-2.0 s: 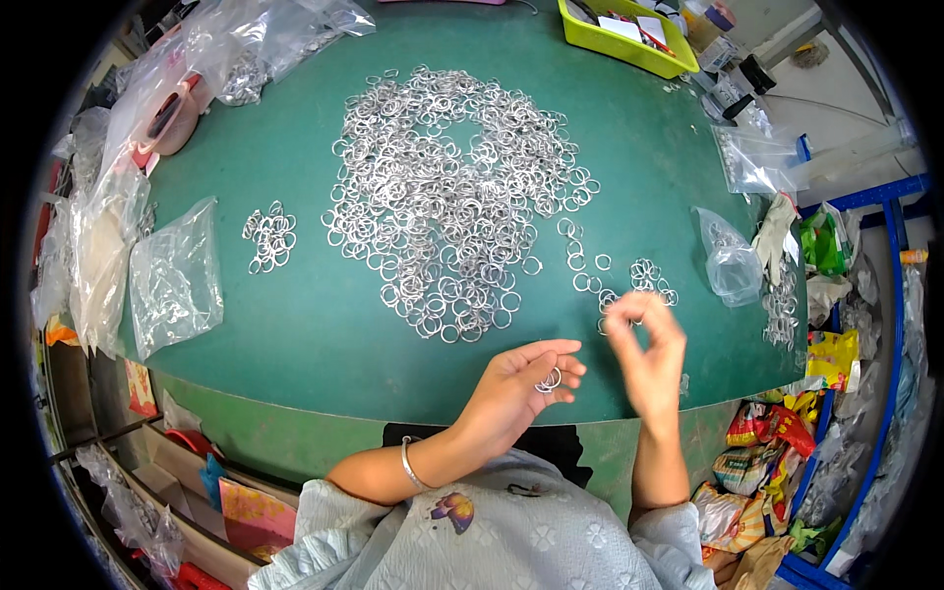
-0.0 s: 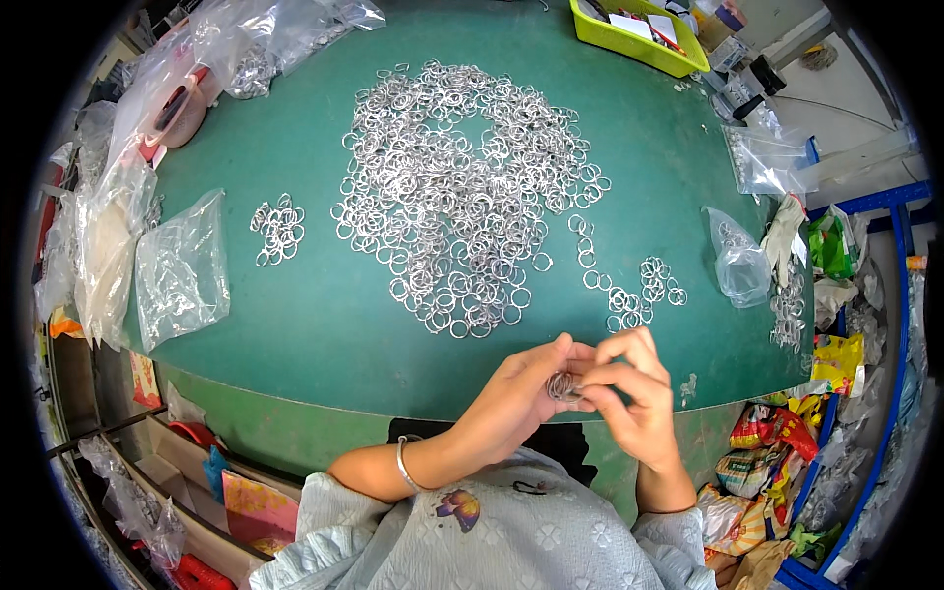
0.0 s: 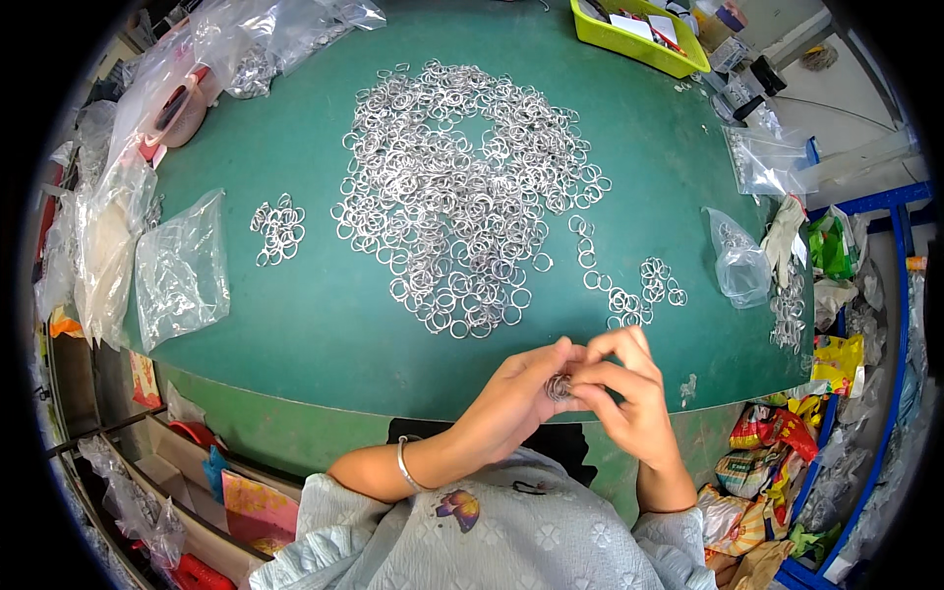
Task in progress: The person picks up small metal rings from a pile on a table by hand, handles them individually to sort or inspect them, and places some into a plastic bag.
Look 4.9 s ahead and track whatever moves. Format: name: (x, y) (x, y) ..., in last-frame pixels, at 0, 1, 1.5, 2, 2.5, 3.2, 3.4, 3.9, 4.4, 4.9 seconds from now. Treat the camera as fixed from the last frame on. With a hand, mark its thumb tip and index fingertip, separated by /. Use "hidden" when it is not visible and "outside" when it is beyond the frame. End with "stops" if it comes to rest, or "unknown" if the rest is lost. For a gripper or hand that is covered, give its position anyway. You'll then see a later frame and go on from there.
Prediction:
small bunch of silver rings: (559, 386) (541, 346) (543, 360) (543, 365) (540, 348) (537, 360) (537, 377) (536, 400) (542, 394) (549, 391)
silver ring: hidden (587, 327) (598, 338) (596, 367) (594, 337) (605, 354) (597, 371) (601, 382) (606, 382) (610, 383)
left hand: (561, 341)/(596, 350) (579, 342)/(581, 317) (587, 368)/(592, 340) (584, 364)/(592, 345) (567, 341)/(581, 325) (578, 367)/(583, 350) (574, 380)/(584, 372) (591, 401)/(589, 396) (590, 398)/(592, 395) (590, 390)/(598, 391)
right hand: (584, 383)/(591, 375) (598, 328)/(589, 330) (609, 353)/(597, 352) (609, 357)/(599, 331) (592, 348)/(595, 336) (604, 364)/(607, 358) (604, 381)/(605, 366) (598, 381)/(609, 369) (605, 381)/(608, 380) (611, 380)/(612, 381)

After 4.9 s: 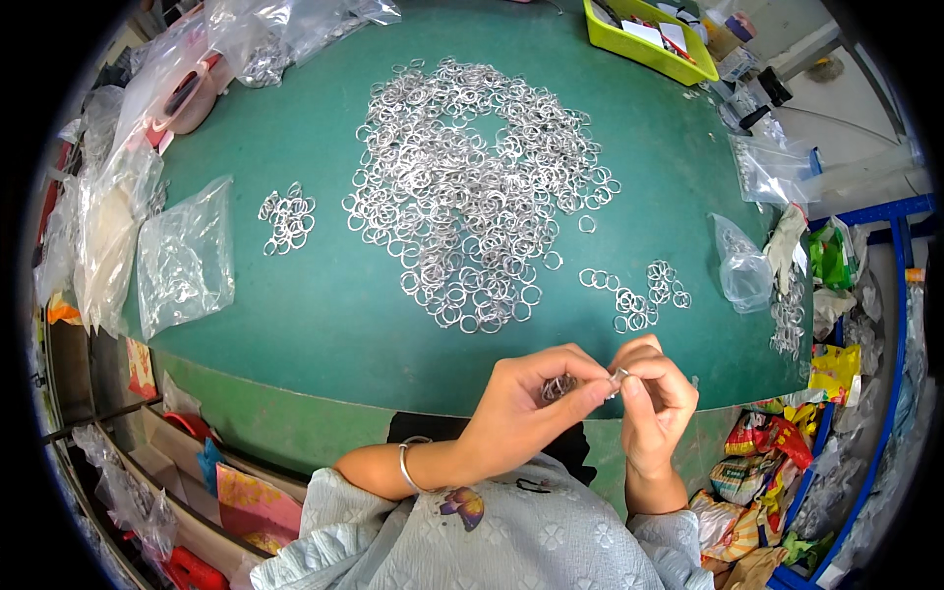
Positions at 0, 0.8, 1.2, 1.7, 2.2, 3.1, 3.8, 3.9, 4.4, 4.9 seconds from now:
small bunch of silver rings: (559, 386) (548, 347) (528, 346) (594, 334) (755, 276) (738, 251) stops
left hand: (599, 385)/(607, 387) (534, 318)/(560, 295) (506, 321)/(543, 298) (587, 337)/(613, 307) (277, 227)/(285, 210) (514, 248)/(497, 178) (493, 338)/(514, 271) (492, 323)/(514, 264) (454, 198)/(458, 168) (449, 217)/(456, 152)
right hand: (619, 377)/(620, 377) (555, 351)/(561, 314) (524, 361)/(521, 327) (615, 311)/(603, 292) (776, 280)/(767, 260) (516, 210)/(522, 160) (571, 330)/(569, 246) (552, 323)/(541, 246) (609, 183)/(613, 168) (545, 297)/(543, 228)

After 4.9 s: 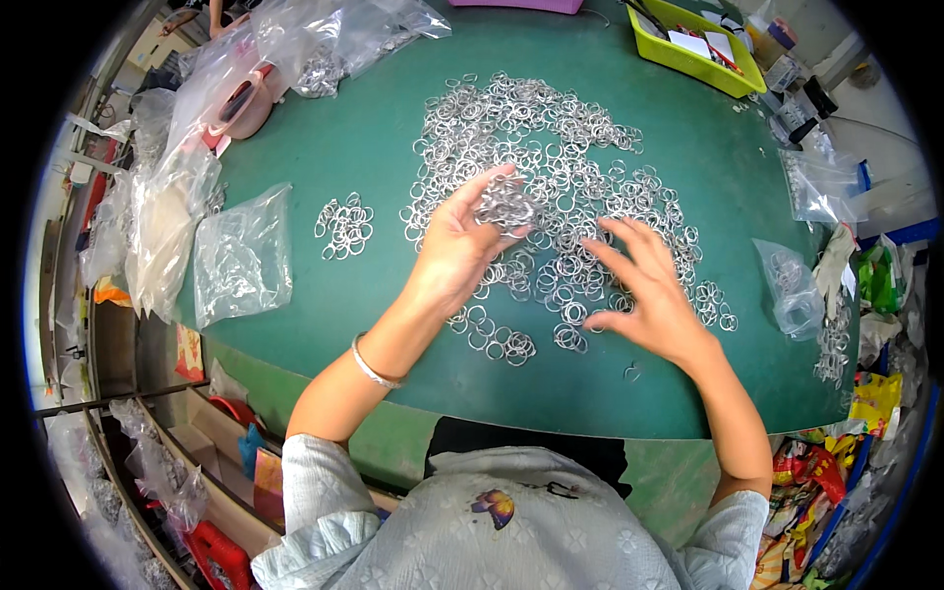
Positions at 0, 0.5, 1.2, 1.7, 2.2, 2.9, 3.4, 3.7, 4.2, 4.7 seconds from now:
silver ring: hidden hidden hidden hidden (621, 443) (623, 432) (631, 434) (646, 438) (667, 446) (627, 385)
left hand: (503, 233)/(510, 169) (480, 227)/(525, 191) (506, 436)/(517, 434) (528, 455)/(543, 449) (610, 445)/(621, 434) (622, 430)/(635, 425) (619, 433)/(639, 436) (630, 443)/(651, 439) (646, 448)/(667, 451) (644, 441)/(658, 456)
right hand: (593, 314)/(594, 246) (670, 271)/(664, 253) (552, 412)/(554, 386) (572, 450)/(574, 448) (627, 446)/(622, 442) (628, 435)/(641, 421) (641, 432)/(646, 427) (652, 437)/(655, 432) (675, 451)/(668, 444) (651, 440)/(652, 436)

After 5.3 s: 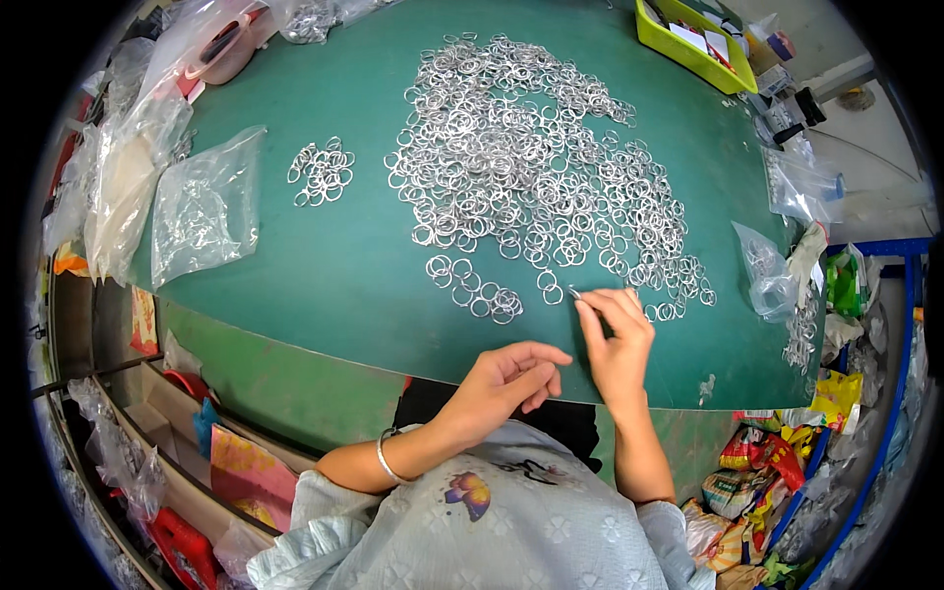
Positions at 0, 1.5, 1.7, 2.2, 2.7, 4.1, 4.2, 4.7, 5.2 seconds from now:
silver ring: (575, 294) (572, 297) (590, 316) (597, 337) (617, 351) (614, 385) (614, 388) (615, 388) (576, 327)
silver ring: hidden hidden (573, 325) (588, 344) (587, 366) (534, 381) (534, 381) (533, 386) hidden
left hand: (550, 370)/(569, 361) (530, 324)/(529, 309) (553, 331)/(560, 302) (582, 339)/(592, 327) (586, 360)/(593, 343) (584, 400)/(599, 372) (584, 399)/(599, 372) (579, 398)/(596, 372) (519, 324)/(518, 304)
right hand: (582, 305)/(586, 296) (579, 306)/(582, 302) (607, 306)/(592, 314) (616, 322)/(596, 331) (624, 353)/(620, 347) (609, 382)/(608, 376) (609, 383)/(607, 377) (607, 382)/(607, 375) (585, 326)/(586, 323)

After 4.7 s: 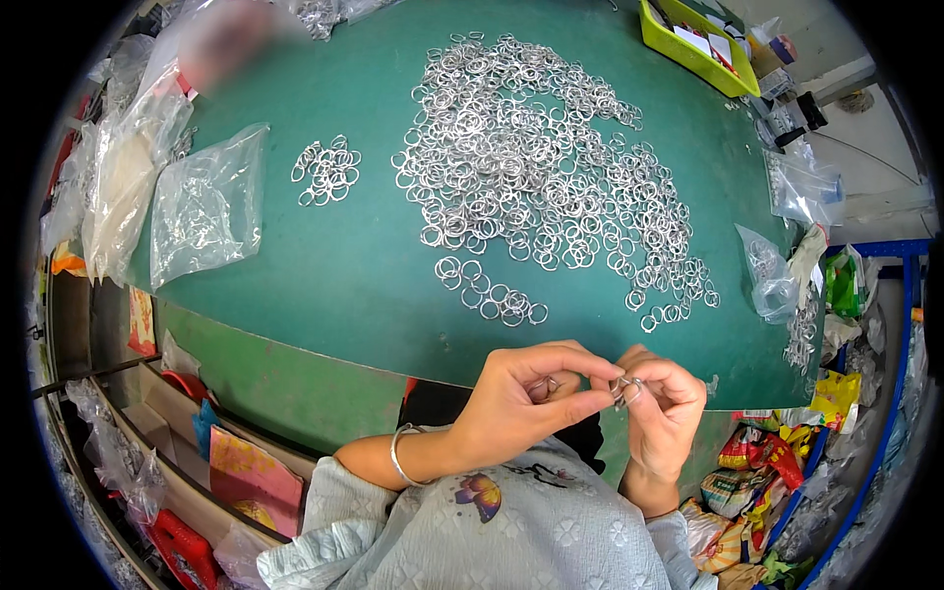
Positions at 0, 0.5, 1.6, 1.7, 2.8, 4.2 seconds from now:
silver ring: (628, 389) (585, 329) (624, 393) (624, 393) (627, 406) (621, 421)
left hand: (593, 400)/(610, 374) (529, 325)/(529, 306) (600, 403)/(603, 392) (601, 406)/(605, 392) (604, 427)/(625, 388) (602, 434)/(623, 404)
right hand: (620, 384)/(621, 376) (594, 328)/(595, 324) (627, 383)/(626, 373) (627, 383)/(627, 375) (632, 399)/(633, 392) (634, 418)/(626, 399)

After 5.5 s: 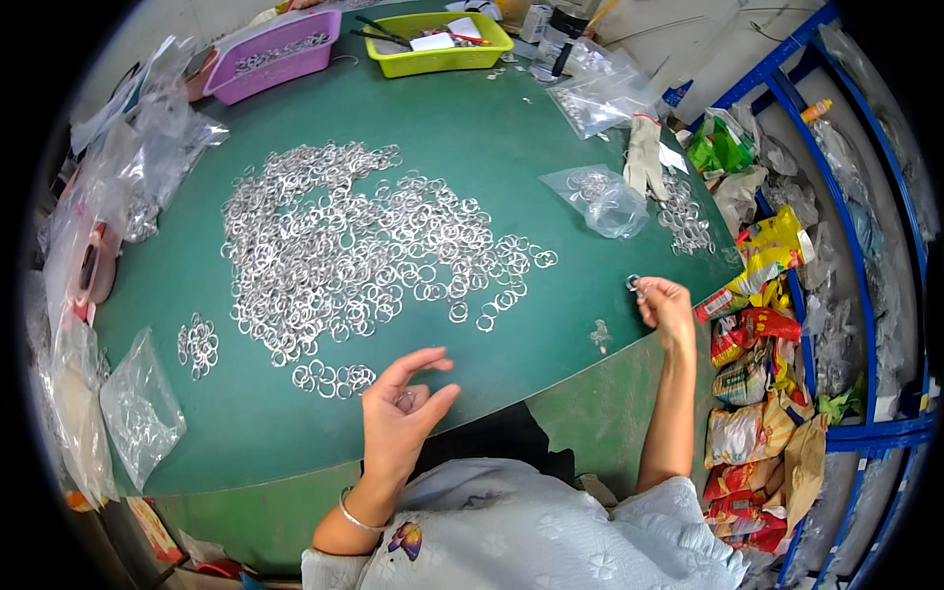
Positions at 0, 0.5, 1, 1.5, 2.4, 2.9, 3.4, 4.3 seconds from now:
silver ring: (633, 283) (591, 307) (475, 374) (481, 385) (473, 384) (473, 387) (482, 398) (486, 393)
silver ring: (407, 400) (432, 393) (426, 412) (422, 422) (419, 415) (416, 418) (421, 428) (409, 410)
left hand: (455, 393)/(442, 351) (468, 389)/(465, 360) (477, 399)/(465, 379) (471, 405)/(466, 389) (465, 404)/(472, 396) (465, 410)/(469, 398) (466, 418)/(477, 404) (367, 376)/(423, 349)
right hand: (644, 287)/(636, 286) (598, 300)/(588, 292) (474, 377)/(468, 359) (481, 393)/(467, 370) (486, 370)/(473, 371) (486, 374)/(474, 376) (494, 383)/(479, 384) (491, 381)/(484, 377)

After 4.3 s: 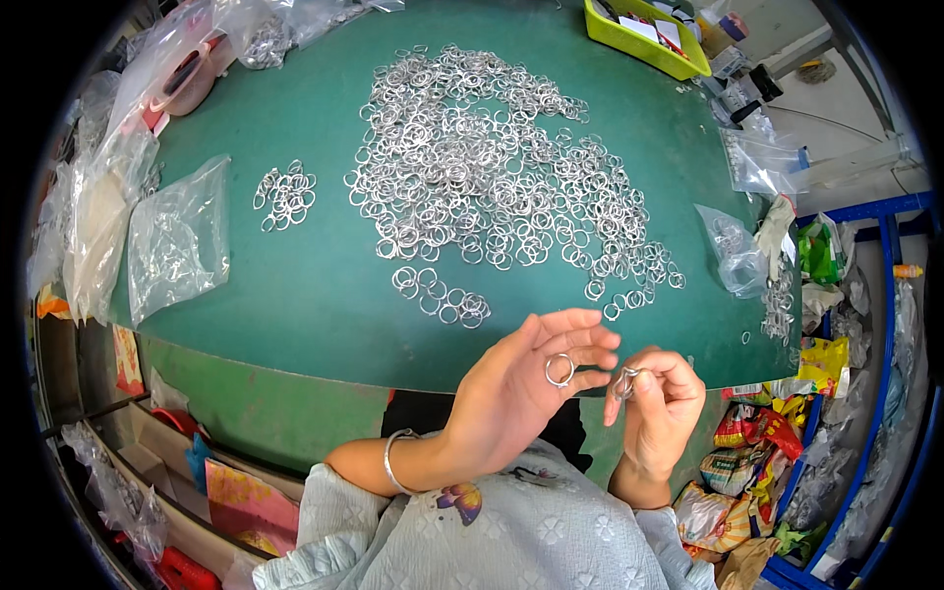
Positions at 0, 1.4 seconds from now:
silver ring: (627, 382) (618, 405)
silver ring: (559, 370) (546, 399)
left hand: (531, 316)/(599, 315) (593, 416)/(619, 385)
right hand: (637, 373)/(632, 366) (639, 395)/(621, 394)

